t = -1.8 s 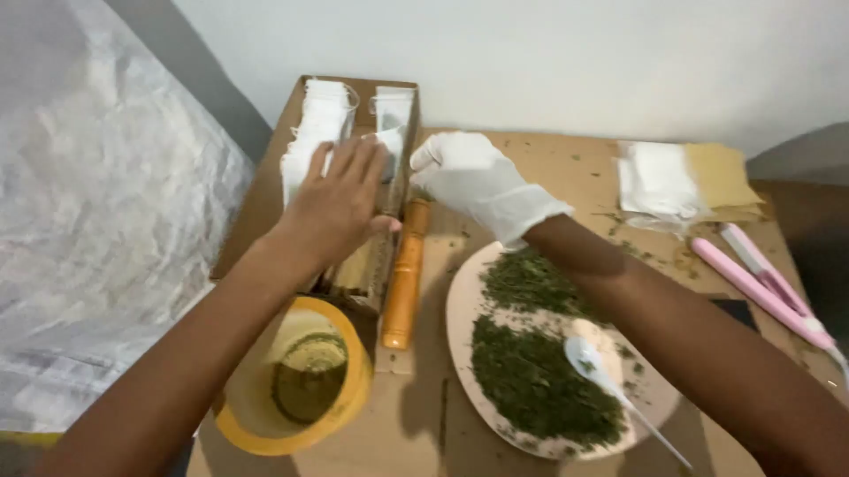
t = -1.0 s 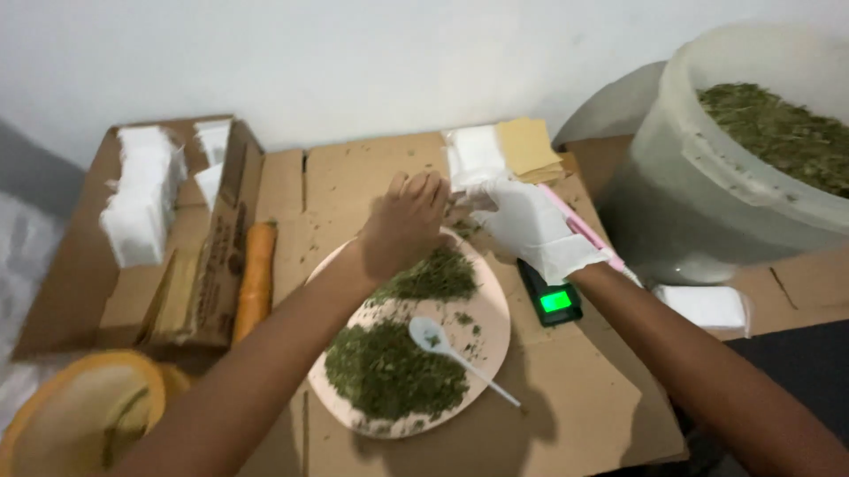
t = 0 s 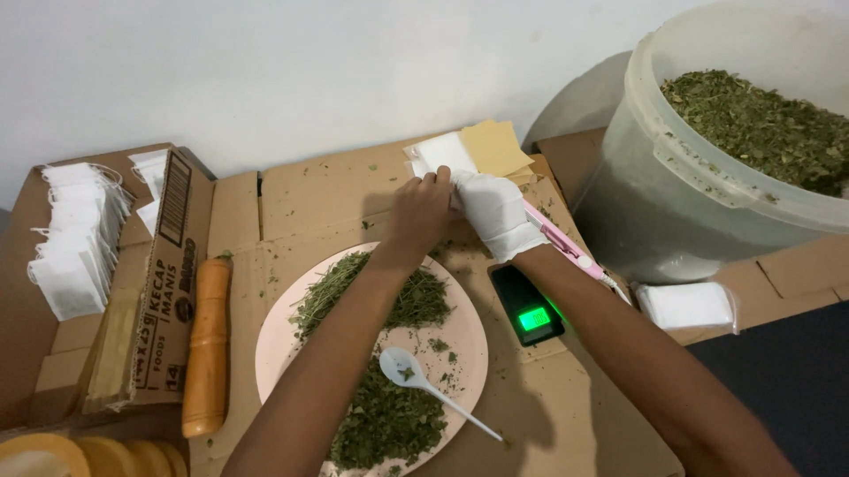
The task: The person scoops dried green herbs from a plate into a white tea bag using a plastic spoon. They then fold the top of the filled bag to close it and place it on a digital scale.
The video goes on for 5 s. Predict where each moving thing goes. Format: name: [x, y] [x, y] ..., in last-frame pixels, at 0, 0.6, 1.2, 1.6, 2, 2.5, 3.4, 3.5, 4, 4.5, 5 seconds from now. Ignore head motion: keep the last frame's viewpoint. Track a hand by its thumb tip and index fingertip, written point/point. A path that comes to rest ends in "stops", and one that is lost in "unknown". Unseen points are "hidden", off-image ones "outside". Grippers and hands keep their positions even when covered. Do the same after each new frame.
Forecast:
white tea bag: hidden hidden hidden hidden [457, 190] [448, 240] [350, 365] [350, 362] [351, 383] [419, 408] hidden
left hand: [448, 198]/[442, 190] [432, 200]/[437, 192] [422, 198]/[433, 194] [431, 200]/[435, 194] [445, 203]/[442, 188] [468, 296]/[440, 200] [348, 346]/[357, 348] [347, 346]/[356, 350] [353, 350]/[360, 331] [430, 372]/[432, 363] [454, 391]/[445, 399]
right hand: [469, 188]/[473, 184] [455, 188]/[465, 182] [458, 193]/[459, 174] [454, 192]/[455, 179] [461, 189]/[456, 192] [459, 230]/[466, 217] [402, 349]/[384, 337] [393, 361]/[374, 346] [403, 335]/[391, 314] [413, 312]/[387, 272] [443, 293]/[388, 276]

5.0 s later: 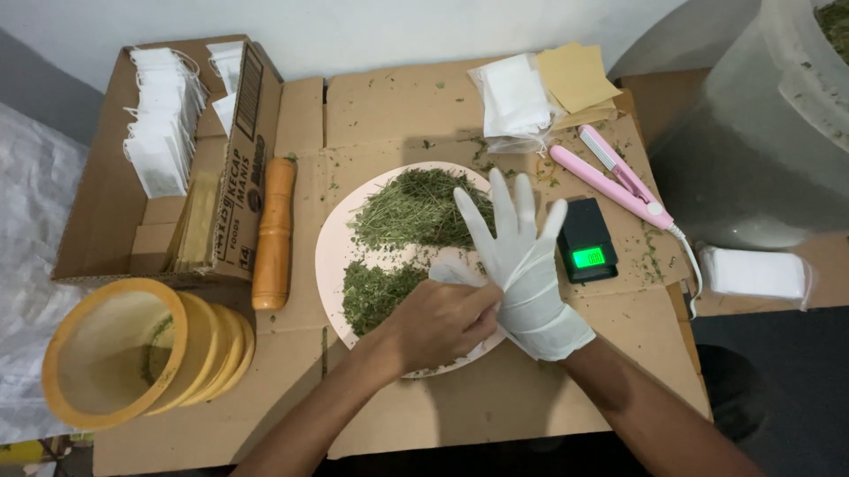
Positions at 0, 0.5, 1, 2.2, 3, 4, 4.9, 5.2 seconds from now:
white tea bag: hidden hidden hidden [421, 261] [421, 261] [429, 257] [437, 259] [443, 260]
left hand: [498, 308]/[487, 315] [505, 279]/[513, 272] [522, 313]/[512, 328] [435, 257]/[434, 214] [427, 241]/[432, 234] [432, 245]/[442, 236] [439, 246]/[445, 250] [441, 256]/[451, 255]
right hand: [499, 219]/[450, 191] [458, 241]/[453, 195] [450, 243]/[459, 196] [456, 249]/[450, 245] [457, 241]/[451, 259] [436, 272]/[439, 245] [451, 266]/[442, 254] [434, 279]/[434, 261]

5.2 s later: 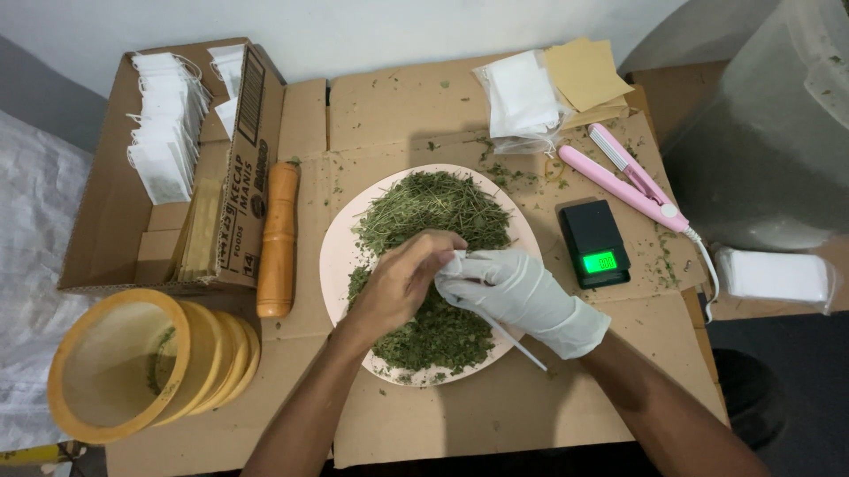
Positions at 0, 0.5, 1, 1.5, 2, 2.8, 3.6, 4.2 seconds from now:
white plastic spoon: [492, 322] [492, 322] [492, 322] [480, 306] [472, 273] [500, 238] [487, 244] [429, 253]
white tea bag: [450, 265] [448, 263] [410, 227] [362, 278] [347, 280] [370, 286] [387, 286] [386, 288]
left hand: [447, 261]/[457, 260] [459, 276]/[464, 241] [416, 230]/[422, 209] [370, 290]/[367, 251] [353, 290]/[351, 251] [379, 300]/[375, 257] [401, 307]/[394, 259] [397, 304]/[393, 257]
right hand: [440, 284]/[441, 265] [467, 286]/[454, 269] [464, 302]/[482, 270] [486, 317]/[480, 298] [479, 287]/[449, 281] [493, 214]/[492, 235] [490, 220]/[484, 237] [425, 230]/[415, 242]

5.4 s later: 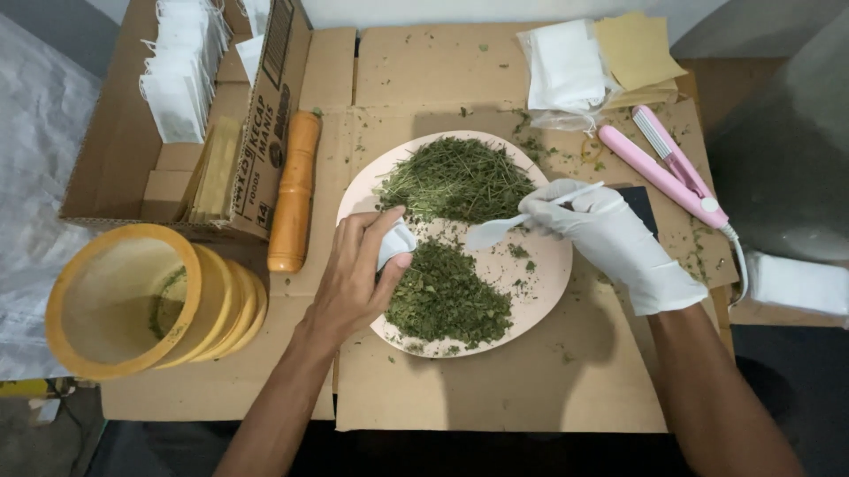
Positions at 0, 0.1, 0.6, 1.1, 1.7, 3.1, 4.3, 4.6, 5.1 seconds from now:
white plastic spoon: [525, 216] [513, 226] [516, 233] [517, 219] [512, 223] [442, 212] [478, 206] [477, 219] [481, 208]
right hand: [522, 204]/[523, 203] [505, 216]/[506, 217] [520, 212]/[515, 221] [519, 206]/[511, 210] [516, 205]/[507, 212] [429, 202]/[422, 216] [471, 200]/[461, 211] [480, 203]/[473, 220] [482, 192]/[472, 201]

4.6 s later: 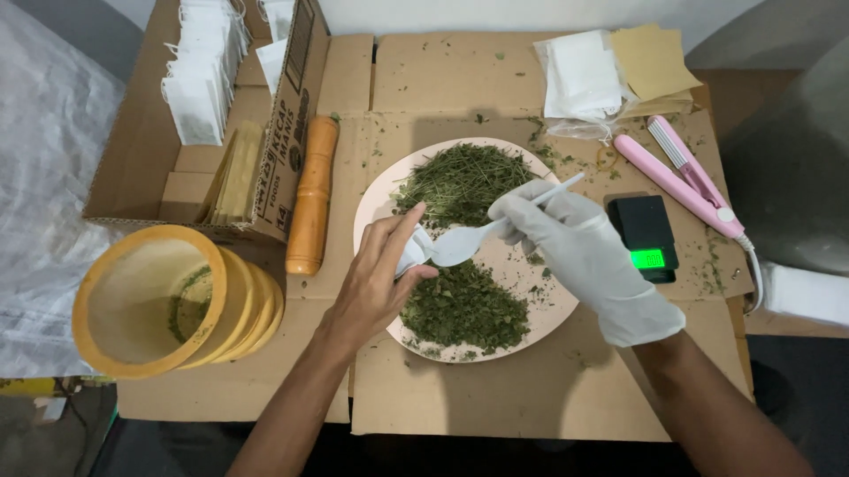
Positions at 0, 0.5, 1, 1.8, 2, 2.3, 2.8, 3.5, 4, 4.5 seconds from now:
white plastic spoon: [499, 224] [503, 213] [505, 237] [515, 216] [496, 213] [474, 215] [450, 214] [426, 250] [468, 219] [529, 217]
right hand: [502, 209]/[494, 225] [505, 197]/[494, 206] [501, 234]/[497, 225] [520, 196]/[513, 203] [506, 196]/[497, 203] [470, 198]/[465, 205] [436, 211]/[426, 214] [455, 233]/[455, 236] [466, 211]/[459, 216] [534, 202]/[530, 206]

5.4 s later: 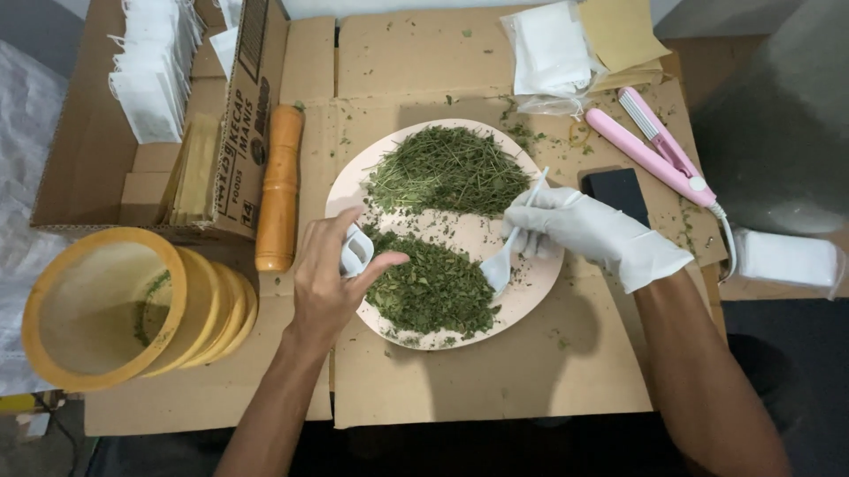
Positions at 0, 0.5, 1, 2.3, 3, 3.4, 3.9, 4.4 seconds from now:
white plastic spoon: [513, 235] [528, 207] [487, 208] [452, 202] [425, 223] [475, 204] [520, 197] [483, 218]
white tea bag: [356, 250] [355, 252] [392, 257] [413, 241] [400, 242] [392, 234] [398, 232] [407, 246]
left hand: [405, 258]/[362, 214] [396, 252]/[361, 213] [443, 280]/[405, 218] [435, 266]/[418, 203] [433, 272]/[393, 192] [410, 248]/[386, 187] [420, 258]/[398, 204] [429, 263]/[422, 214]
right hand: [502, 219]/[503, 237] [527, 185]/[521, 198] [490, 187]/[480, 201] [435, 189]/[429, 205] [439, 226]/[423, 214] [474, 195]/[455, 195] [530, 174]/[523, 181] [498, 211]/[488, 210]

